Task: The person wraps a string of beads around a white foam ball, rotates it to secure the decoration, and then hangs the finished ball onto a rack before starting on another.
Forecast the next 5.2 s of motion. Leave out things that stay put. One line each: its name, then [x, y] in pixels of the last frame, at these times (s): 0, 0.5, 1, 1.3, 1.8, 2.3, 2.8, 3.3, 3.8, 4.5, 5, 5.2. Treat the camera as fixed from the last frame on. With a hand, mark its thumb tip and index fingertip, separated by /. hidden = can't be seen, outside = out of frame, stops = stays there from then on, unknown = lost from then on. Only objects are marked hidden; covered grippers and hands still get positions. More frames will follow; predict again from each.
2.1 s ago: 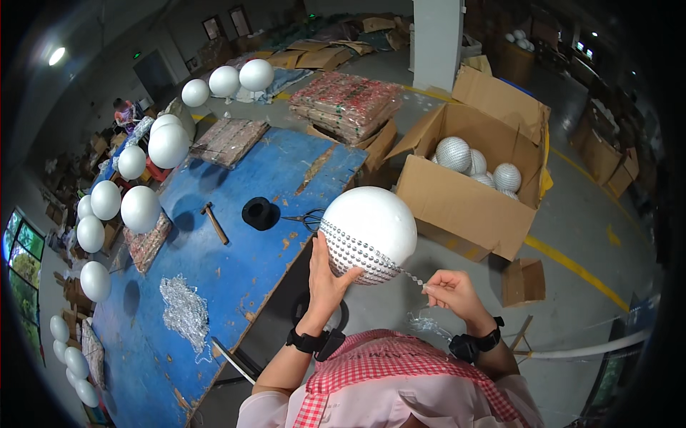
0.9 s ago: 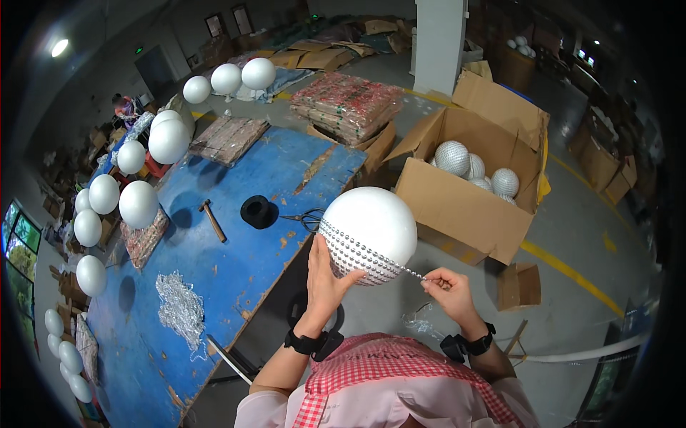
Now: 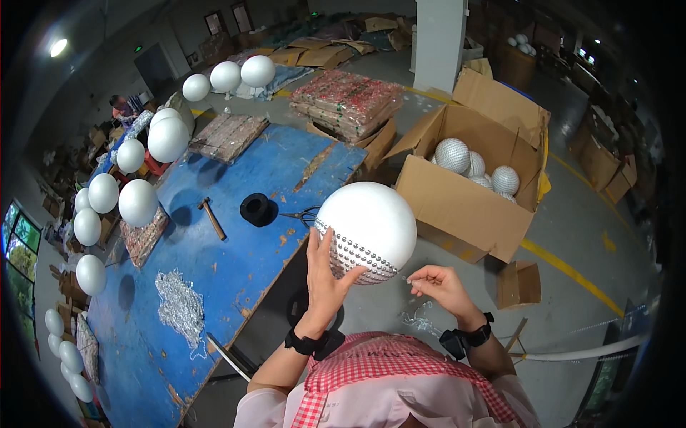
string of silver beads: [401, 274] [407, 263] [405, 264] [409, 268] [405, 267] [411, 260] [412, 269] [408, 262] [400, 262] [407, 264] [403, 266] [405, 260]
left hand: [361, 268]/[325, 230] [354, 261]/[331, 232] [357, 264]/[337, 236] [356, 264]/[339, 236] [344, 256]/[327, 233] [347, 256]/[317, 227] [338, 251]/[319, 225] [347, 250]/[314, 220] [347, 247]/[314, 220] [360, 250]/[320, 222] [368, 258]/[323, 229] [364, 254]/[317, 230]
right hand: [414, 285]/[409, 283] [424, 274]/[418, 277] [424, 276]/[421, 276] [431, 282]/[424, 285] [419, 275]/[419, 276] [431, 270]/[423, 275] [436, 282]/[434, 278] [427, 271]/[428, 265] [421, 269]/[414, 265] [432, 274]/[427, 272] [422, 271]/[422, 268] [422, 271]/[422, 276]

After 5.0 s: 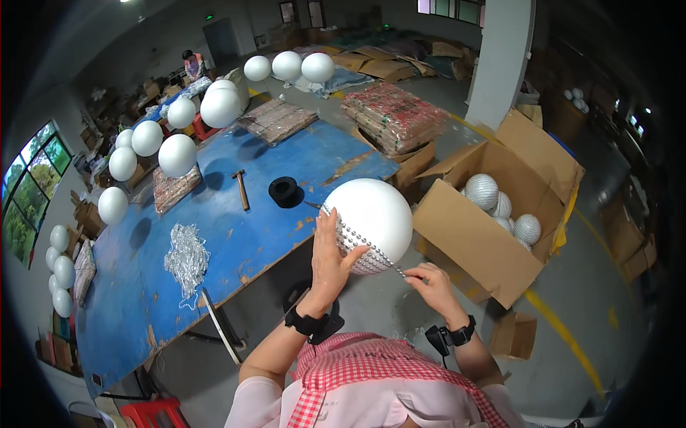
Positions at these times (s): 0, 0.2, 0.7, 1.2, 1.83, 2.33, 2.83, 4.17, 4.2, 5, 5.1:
string of silver beads: [394, 267] [398, 263] [397, 258] [386, 259] [380, 254] [392, 253] [397, 254] [404, 251] [404, 251] [400, 261] [399, 259]
left hand: [363, 248]/[331, 211] [361, 243]/[326, 210] [340, 226]/[311, 205] [343, 229]/[315, 202] [332, 215]/[320, 205] [321, 216]/[316, 211] [339, 233]/[312, 208] [353, 239]/[332, 213] [353, 239]/[331, 213] [347, 235]/[333, 216] [346, 235]/[331, 216]
right hand: [411, 277]/[412, 275] [410, 277]/[409, 282] [409, 272]/[408, 271] [400, 283]/[402, 284] [400, 283]/[400, 288] [410, 266]/[407, 267] [412, 272]/[413, 275] [425, 269]/[422, 272] [426, 269]/[423, 273] [418, 278]/[415, 287] [418, 277]/[414, 287]

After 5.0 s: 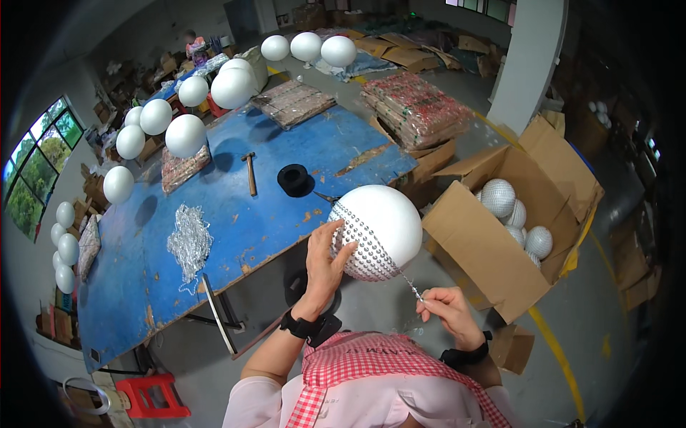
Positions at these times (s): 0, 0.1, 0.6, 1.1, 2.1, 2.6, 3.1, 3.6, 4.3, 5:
left hand: [353, 246]/[340, 223] [352, 245]/[338, 223] [356, 246]/[333, 220] [373, 258]/[337, 216] [361, 251]/[333, 218] [364, 247]/[342, 223] [369, 256]/[339, 216] [371, 254]/[342, 218] [370, 258]/[335, 215] [356, 241]/[332, 217]
right hand: [425, 301]/[419, 310] [425, 301]/[418, 310] [412, 292]/[409, 292] [421, 286]/[417, 288] [418, 291]/[416, 293] [421, 297]/[420, 298] [414, 294]/[412, 294] [414, 291]/[410, 289] [409, 293]/[407, 293] [420, 301]/[419, 299]

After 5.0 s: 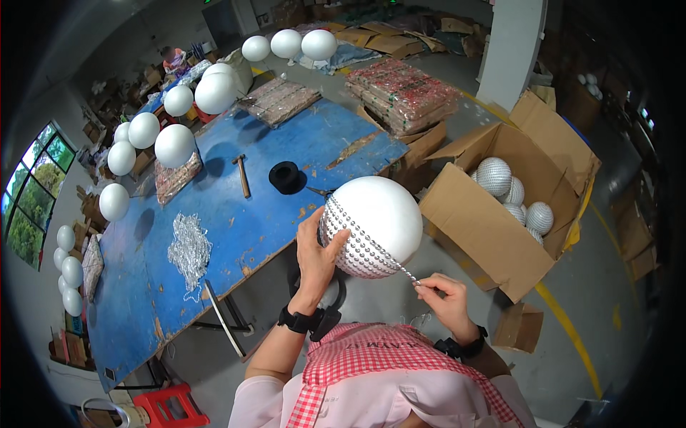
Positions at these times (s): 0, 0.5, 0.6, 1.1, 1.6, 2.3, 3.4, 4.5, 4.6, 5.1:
string of silver beads: [403, 269] [401, 269] [401, 269] [399, 265] [406, 258] [402, 267] [402, 259] [402, 253] [402, 253] [410, 258]
left hand: [346, 233]/[321, 211] [339, 228]/[323, 211] [342, 232]/[320, 210] [353, 238]/[316, 204] [369, 247]/[326, 207] [366, 243]/[325, 211] [332, 221]/[312, 204] [322, 214]/[307, 198] [320, 215]/[307, 198] [328, 214]/[312, 194]
right hand: [418, 288]/[416, 286] [409, 278]/[409, 277] [409, 278]/[410, 278] [414, 276]/[408, 273] [422, 274]/[417, 275] [420, 284]/[419, 288] [416, 272]/[415, 273] [414, 265]/[415, 265] [414, 265]/[415, 265] [427, 272]/[424, 276]

